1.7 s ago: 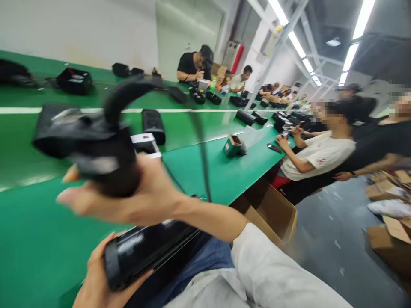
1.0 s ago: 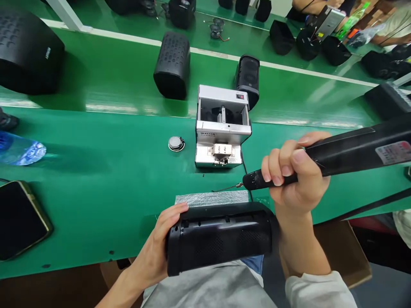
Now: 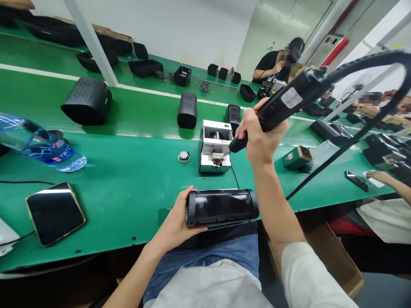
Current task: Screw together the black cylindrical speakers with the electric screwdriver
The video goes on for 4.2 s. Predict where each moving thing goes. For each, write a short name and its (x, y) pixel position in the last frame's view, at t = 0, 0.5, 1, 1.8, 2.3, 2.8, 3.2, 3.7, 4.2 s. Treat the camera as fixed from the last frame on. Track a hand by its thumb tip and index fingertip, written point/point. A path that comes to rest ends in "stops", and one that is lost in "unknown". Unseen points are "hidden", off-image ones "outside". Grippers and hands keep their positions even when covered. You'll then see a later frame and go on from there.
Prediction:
black electric screwdriver: (277, 108) (264, 97) (263, 100) (325, 128) (292, 149) (290, 151) (284, 106) (265, 97) (259, 98)
right hand: (245, 108)/(253, 115) (233, 102)/(242, 104) (230, 104)/(240, 108) (281, 131)/(292, 128) (255, 158)/(266, 155) (257, 157)/(267, 154) (256, 106)/(266, 109) (235, 105)/(244, 106) (224, 101)/(235, 107)

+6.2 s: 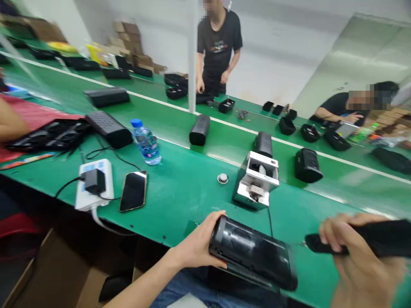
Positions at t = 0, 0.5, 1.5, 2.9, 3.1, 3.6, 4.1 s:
black electric screwdriver: (369, 238) outside outside (286, 276) (361, 206) (324, 160) (307, 148)
black cylindrical speaker: (254, 253) (249, 249) stops
left hand: (226, 272)/(225, 213) (222, 261)/(225, 213) (226, 269)/(225, 209) (224, 269)/(225, 211) (222, 274)/(228, 216) (221, 266)/(227, 216) (222, 259)/(227, 215)
right hand: (328, 220)/(350, 225) (350, 175)/(373, 177) unknown

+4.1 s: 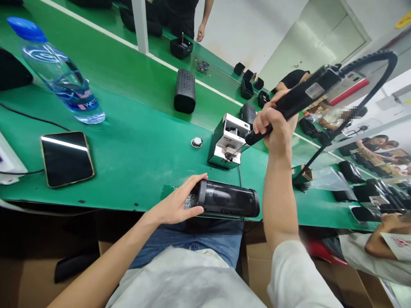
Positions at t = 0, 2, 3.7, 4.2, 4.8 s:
black electric screwdriver: (292, 103) (364, 153) hidden (326, 239) (303, 220)
right hand: (264, 111)/(272, 106) (349, 127)/(347, 126) unknown

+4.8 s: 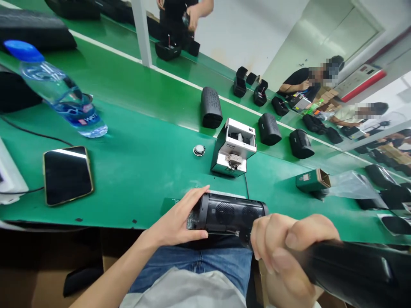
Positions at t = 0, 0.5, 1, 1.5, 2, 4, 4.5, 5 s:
black electric screwdriver: (334, 265) outside (321, 115) (306, 99) (377, 143) outside outside (374, 260)
left hand: (209, 235)/(209, 187) (209, 232)/(209, 190) (209, 231)/(209, 189) (208, 229)/(208, 188) (210, 230)/(209, 187) (207, 223)/(208, 183) (207, 224)/(207, 182) (205, 229)/(205, 185)
right hand: (276, 255)/(299, 252) (369, 210)/(402, 199) (288, 111)/(298, 112) (273, 109)/(282, 103) (321, 139)/(339, 136) outside (370, 272)/outside (320, 246)/(335, 253)

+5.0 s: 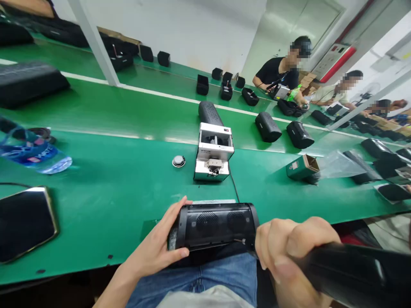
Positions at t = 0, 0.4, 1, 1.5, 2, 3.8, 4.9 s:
black electric screwdriver: (337, 269) (382, 255) (267, 105) (273, 108) hidden outside hidden
black cylindrical speaker: (215, 226) (215, 226) (216, 227) (216, 226) (216, 225) (235, 209) (270, 130)
left hand: (188, 249)/(185, 199) (190, 244)/(187, 199) (191, 247)/(188, 199) (191, 247)/(188, 198) (191, 249)/(184, 195) (220, 223)/(202, 193) (257, 120)/(249, 117)
right hand: (282, 260)/(301, 264) (311, 261)/(329, 243) (231, 111)/(241, 111) (236, 110)/(252, 113) unknown

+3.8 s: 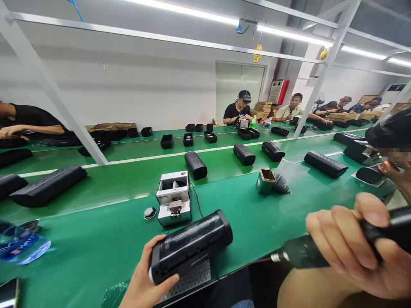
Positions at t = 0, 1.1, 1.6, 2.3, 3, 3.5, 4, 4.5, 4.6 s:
black electric screwdriver: (360, 240) hidden hidden (271, 236) (207, 191) (163, 163) (141, 179) (79, 202) (84, 197)
black cylindrical speaker: (191, 246) (225, 161) stops
black cylindrical speaker: (196, 165) (196, 165) (201, 174) (216, 200) (190, 260) (197, 266) stops
left hand: (174, 265)/(161, 238) (216, 156)/(209, 155) unknown

